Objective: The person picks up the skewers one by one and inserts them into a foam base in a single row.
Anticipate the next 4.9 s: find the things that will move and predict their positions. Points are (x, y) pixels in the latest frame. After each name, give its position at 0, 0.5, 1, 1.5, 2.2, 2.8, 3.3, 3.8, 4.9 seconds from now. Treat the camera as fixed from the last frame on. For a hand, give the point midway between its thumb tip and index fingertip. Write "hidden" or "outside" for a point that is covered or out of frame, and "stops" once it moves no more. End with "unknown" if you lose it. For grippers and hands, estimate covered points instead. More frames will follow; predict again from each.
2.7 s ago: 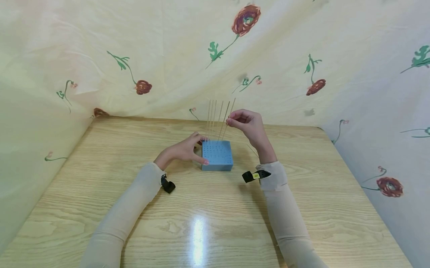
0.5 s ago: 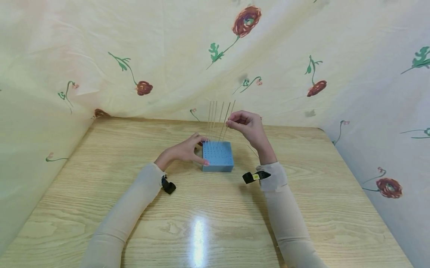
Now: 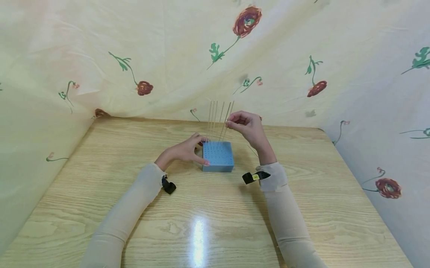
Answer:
thin wooden skewer: (255, 155) (255, 155) (255, 155) (255, 155) (255, 155) (255, 155) (255, 155) (255, 155) (267, 167)
right hand: (234, 122) (233, 123) (234, 124) (234, 124) (234, 126) (237, 125) (247, 132) (259, 147) (266, 158)

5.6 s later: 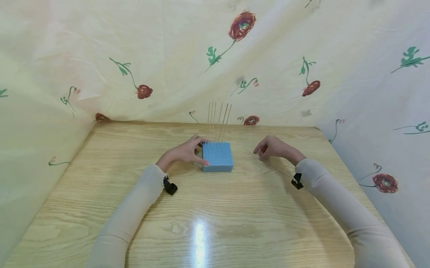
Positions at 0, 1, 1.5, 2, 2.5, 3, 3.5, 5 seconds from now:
thin wooden skewer: (266, 163) (265, 159) (265, 159) (264, 159) (262, 154) (258, 146) (256, 133) (239, 116)
right hand: (264, 156) (264, 156) (265, 156) (266, 158) (263, 156) (261, 146) (258, 134) (243, 120)

